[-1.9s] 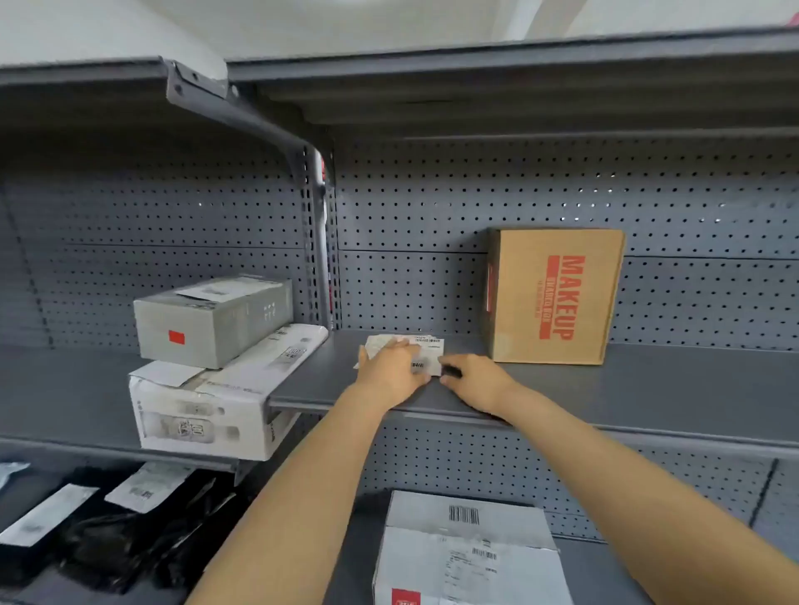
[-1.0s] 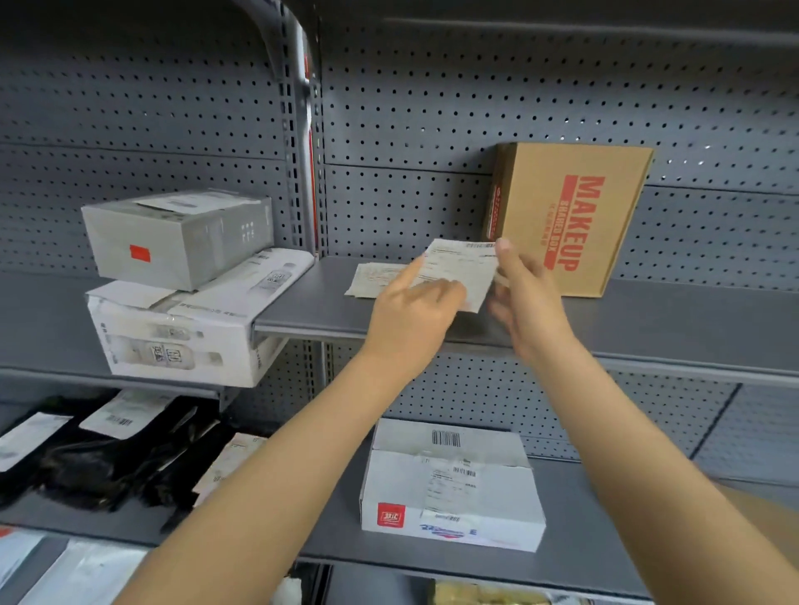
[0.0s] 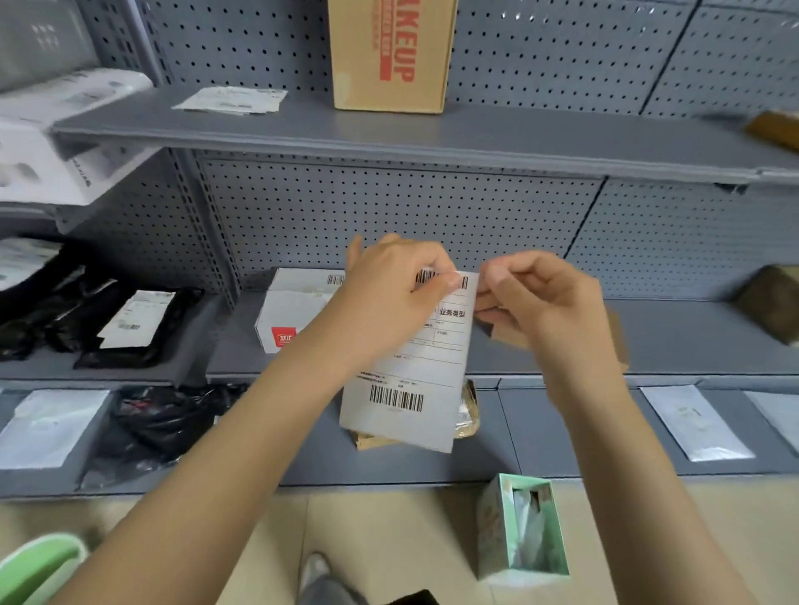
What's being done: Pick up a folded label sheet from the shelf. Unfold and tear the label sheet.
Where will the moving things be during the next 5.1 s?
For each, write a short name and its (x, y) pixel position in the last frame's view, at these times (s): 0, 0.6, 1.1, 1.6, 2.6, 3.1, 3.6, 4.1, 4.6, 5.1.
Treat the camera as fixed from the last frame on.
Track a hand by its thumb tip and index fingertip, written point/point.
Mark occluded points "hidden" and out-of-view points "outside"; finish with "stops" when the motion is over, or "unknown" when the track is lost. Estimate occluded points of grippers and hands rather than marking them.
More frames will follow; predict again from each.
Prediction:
white printed shipping label: (416, 362) (418, 380) hidden hidden (445, 321) (434, 309) (417, 286) (385, 264) (373, 276) (374, 289)
translucent label backing paper: hidden hidden hidden hidden (481, 316) (494, 306) (501, 290) (509, 288) (512, 304) (527, 319)
left hand: (462, 267)/(457, 282) (467, 301)/(462, 318) (474, 337)/(465, 327) (471, 328)/(476, 335) (413, 308)/(421, 316) (388, 295)/(397, 304) (358, 283)/(370, 290) (303, 270)/(316, 270) (280, 265)/(294, 267) (279, 269)/(290, 272)
right hand: (489, 267)/(485, 275) (482, 304)/(475, 317) (473, 318)/(461, 329) (481, 322)/(473, 337) (515, 320)/(505, 331) (541, 314)/(528, 324) (564, 308)/(547, 317) (597, 299)/(580, 311) (622, 299)/(602, 308) (644, 306)/(623, 313)

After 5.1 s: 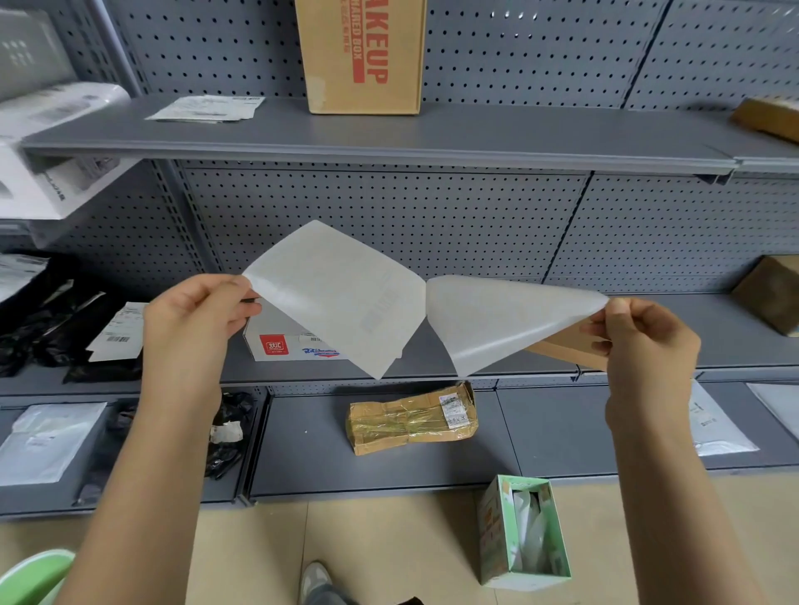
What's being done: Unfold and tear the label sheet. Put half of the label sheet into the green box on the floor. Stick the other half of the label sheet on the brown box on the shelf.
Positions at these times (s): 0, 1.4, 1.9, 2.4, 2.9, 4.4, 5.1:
white printed shipping label: (341, 294) (435, 354) (512, 391) (531, 435) (509, 478) (520, 481) (559, 452)
translucent label backing paper: (502, 319) (636, 415) (617, 468) (608, 480) (562, 539) hidden hidden
left hand: (241, 278)/(251, 280) (433, 315)/(442, 322) (516, 362)/(521, 371) (530, 418)/(533, 422) (511, 464)/(512, 467) (525, 457)/(524, 465) (542, 433)/(539, 434)
right hand: (617, 303)/(596, 310) (689, 434)/(667, 433) (691, 487)/(672, 482) (646, 521)/(630, 518) (589, 545)/(579, 539) (534, 488)/(534, 489) (586, 466)/(581, 468)

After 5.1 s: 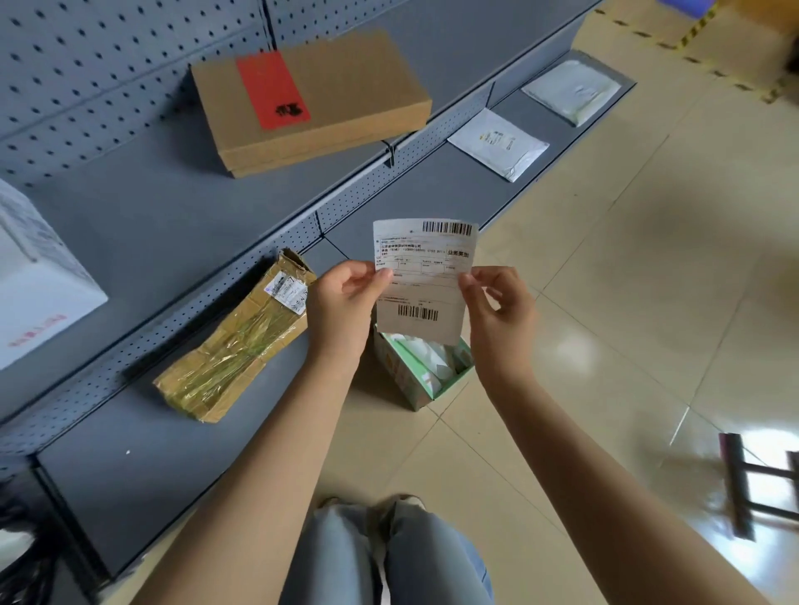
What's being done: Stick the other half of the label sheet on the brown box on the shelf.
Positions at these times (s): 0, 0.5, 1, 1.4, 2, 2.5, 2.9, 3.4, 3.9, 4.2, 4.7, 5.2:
white printed shipping label: (423, 279) (450, 141) outside hidden hidden hidden hidden hidden hidden hidden hidden hidden
left hand: (389, 269)/(386, 273) (384, 129)/(373, 139) outside unknown
right hand: (464, 274)/(461, 283) (536, 118)/(522, 129) outside unknown

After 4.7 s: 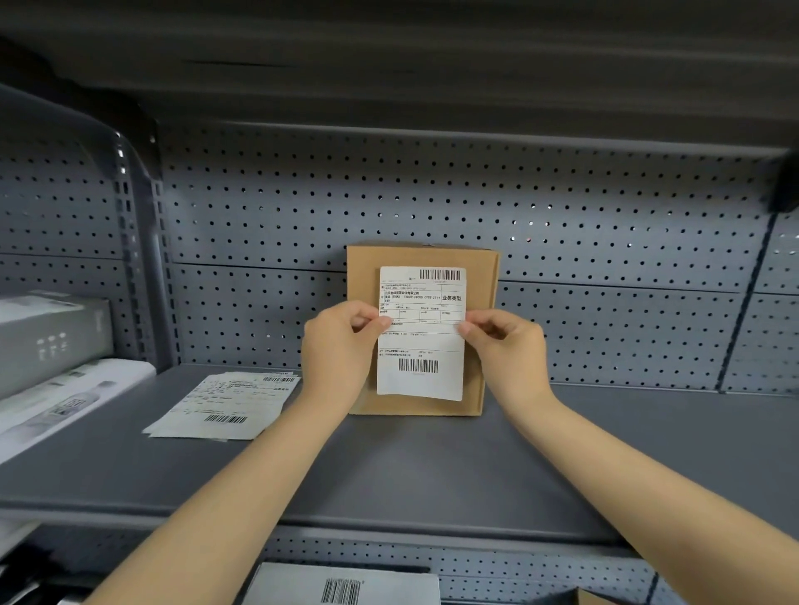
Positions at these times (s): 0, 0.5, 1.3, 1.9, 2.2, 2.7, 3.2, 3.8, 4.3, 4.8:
left hand: (386, 315)/(385, 319) (387, 315)/(385, 321) (382, 319)/(364, 321) (331, 361)/(365, 328) (318, 332)/(362, 285) (302, 353)/(336, 301) (343, 387)/(388, 345) (342, 397)/(388, 364) (344, 413)/(387, 392) (366, 408)/(405, 379)
right hand: (462, 323)/(456, 315) (459, 322)/(457, 317) (466, 331)/(473, 327) (493, 363)/(461, 329) (523, 325)/(482, 286) (527, 348)/(485, 304) (491, 389)/(447, 355) (496, 399)/(458, 375) (486, 414)/(462, 396) (469, 411)/(429, 383)

